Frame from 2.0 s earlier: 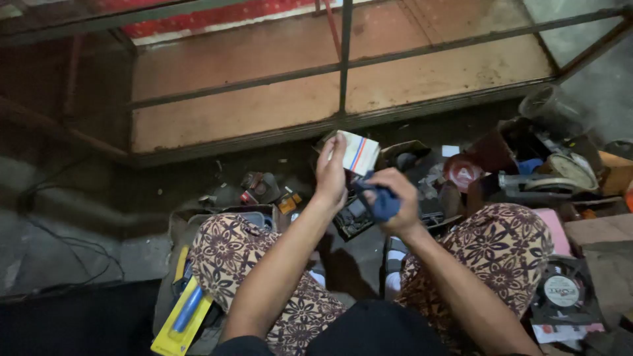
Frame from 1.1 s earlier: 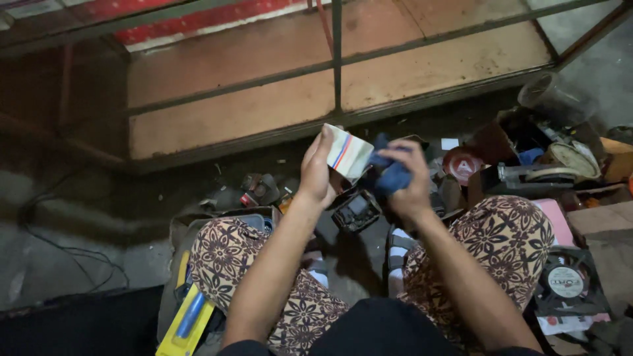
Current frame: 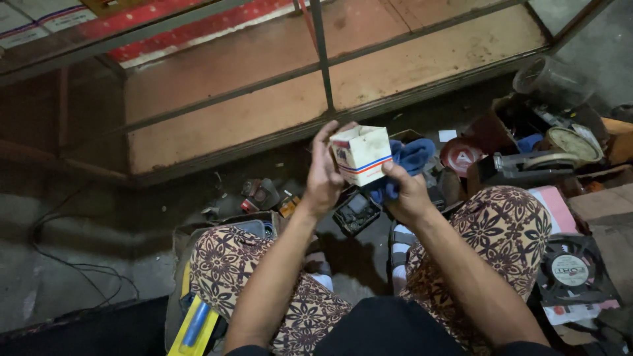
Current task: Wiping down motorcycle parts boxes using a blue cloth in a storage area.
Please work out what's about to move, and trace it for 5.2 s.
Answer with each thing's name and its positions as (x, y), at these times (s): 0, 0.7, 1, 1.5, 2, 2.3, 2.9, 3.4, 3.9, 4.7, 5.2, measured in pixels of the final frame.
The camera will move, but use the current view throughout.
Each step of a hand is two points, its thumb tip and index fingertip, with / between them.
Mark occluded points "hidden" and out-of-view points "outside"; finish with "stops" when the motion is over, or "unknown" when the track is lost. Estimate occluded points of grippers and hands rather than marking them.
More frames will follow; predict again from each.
white FIM piston box: (361, 155) (353, 157) (361, 155) (358, 149) (371, 162) (364, 167) (360, 157) (370, 164) (361, 151) (340, 148) (367, 171)
blue cloth: (409, 161) (396, 172) (408, 169) (411, 172) (435, 164) (391, 177) (403, 176) (400, 165) (382, 159) (368, 177) (407, 154)
left hand: (338, 177)/(337, 121) (350, 180)/(335, 128) (365, 200)/(334, 126) (339, 177)/(344, 125) (343, 153)/(362, 146) (356, 152)/(361, 152) (336, 141)/(351, 140) (356, 151)/(357, 145) (351, 150)/(351, 150) (322, 137)/(326, 134) (332, 156)/(362, 146)
right hand: (387, 165)/(377, 151) (376, 166)/(380, 159) (373, 170)/(387, 155) (378, 175)/(389, 158) (413, 168)/(429, 139) (389, 184)/(388, 158) (399, 178)/(395, 162) (384, 179)/(385, 158) (376, 176)/(370, 153) (370, 194)/(359, 177) (400, 149)/(405, 139)

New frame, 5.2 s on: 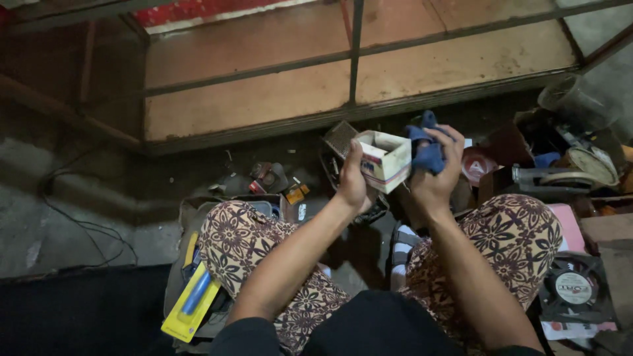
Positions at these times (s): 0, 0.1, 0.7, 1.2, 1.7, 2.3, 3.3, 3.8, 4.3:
white FIM piston box: (383, 160) (388, 162) (396, 143) (377, 151) (373, 155) (391, 164) (379, 172) (385, 173) (386, 128)
blue cloth: (426, 147) (435, 153) (432, 165) (433, 156) (420, 156) (422, 173) (355, 146) (356, 142) (346, 164)
left hand: (350, 141)/(381, 136) (354, 145)/(379, 135) (351, 140)/(384, 127) (343, 130)/(389, 128) (348, 128)/(393, 132) (351, 128)/(402, 141) (337, 127)/(363, 135) (367, 144)/(360, 144) (334, 135)/(351, 131)
right hand: (420, 142)/(427, 132) (422, 146)/(426, 140) (393, 160)/(426, 136) (437, 146)/(429, 135) (396, 160)/(402, 134) (388, 190)/(404, 140) (375, 195)/(387, 152) (380, 193)/(385, 154) (382, 148)/(405, 99)

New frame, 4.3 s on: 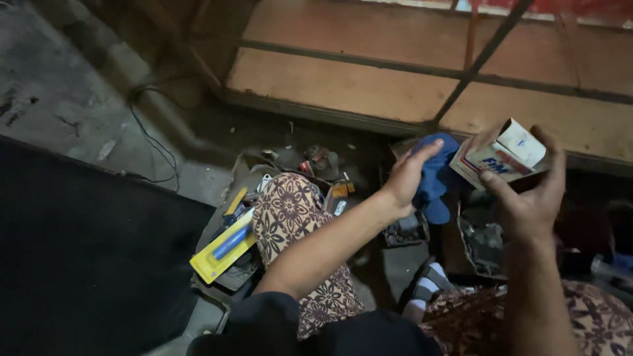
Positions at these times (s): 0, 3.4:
white FIM piston box: (497, 156) outside
right hand: (484, 174)/(533, 136) outside

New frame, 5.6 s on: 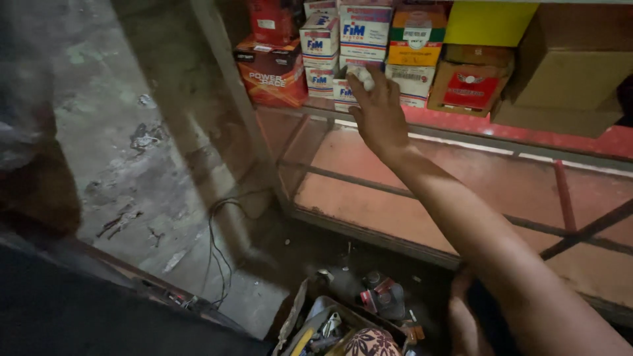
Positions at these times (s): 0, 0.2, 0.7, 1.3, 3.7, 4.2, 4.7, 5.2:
white FIM piston box: (349, 90) (351, 93) (358, 105) (358, 105) hidden hidden hidden hidden
blue cloth: hidden hidden (525, 327) (604, 351) hidden hidden hidden outside
right hand: (354, 114)/(349, 79) (354, 120)/(345, 85) (395, 164)/(400, 115) outside/(602, 320) unknown

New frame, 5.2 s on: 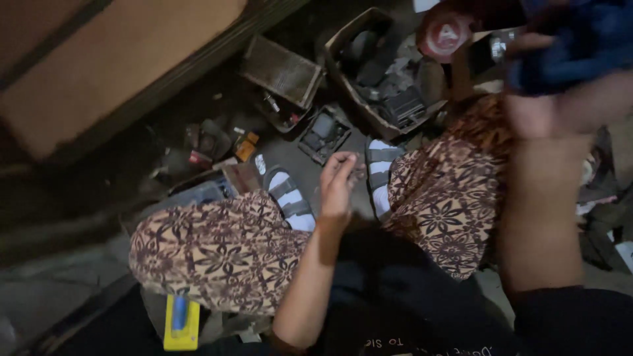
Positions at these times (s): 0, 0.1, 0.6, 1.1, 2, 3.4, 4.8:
blue cloth: (572, 49) (549, 52) (414, 29) (434, 23) hidden (444, 53) outside
black square cooling fan: hidden (591, 169) (591, 169) (591, 169) (591, 169) (568, 41) (574, 109)
left hand: (351, 161)/(354, 158) (359, 155)/(362, 154) (421, 99)/(421, 94) (504, 103)/(497, 88) (560, 136)/(595, 139) (544, 59)/(545, 44) (476, 90)/(500, 69)
right hand: (600, 40)/(563, 19) (603, 35)/(548, 22) (452, 47)/outside (468, 68)/outside (313, 97)/(324, 41) (471, 106)/(421, 39) outside

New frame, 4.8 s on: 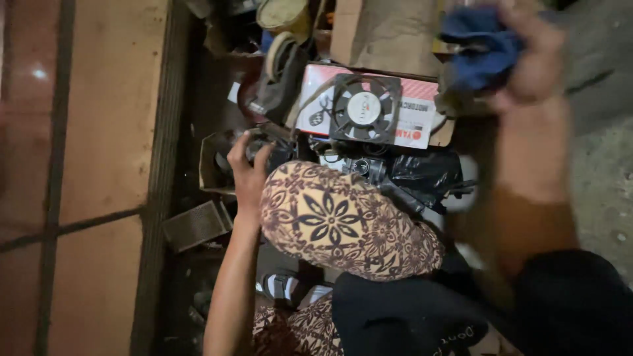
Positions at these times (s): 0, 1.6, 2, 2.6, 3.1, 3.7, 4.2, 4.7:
blue cloth: (479, 49) (263, 91) (363, 80) (491, 66) (478, 65) (394, 61) (195, 221) (207, 200)
small white and brown box: hidden (180, 233) (196, 227) (198, 229) (198, 229) (198, 229) (198, 229) hidden
dark plastic parts packet: hidden hidden hidden (478, 24) (478, 13) (358, 24) (104, 272) (169, 251)
left hand: (279, 161)/(271, 144) (173, 260)/(187, 251) (184, 247)/(200, 238) (146, 240)/(144, 239) (156, 201)/(143, 185) (216, 177)/(204, 167) (165, 240)/(136, 226) (196, 236)/(200, 235)
right hand: (513, 11)/(485, 9) (248, 109)/(241, 82) unknown

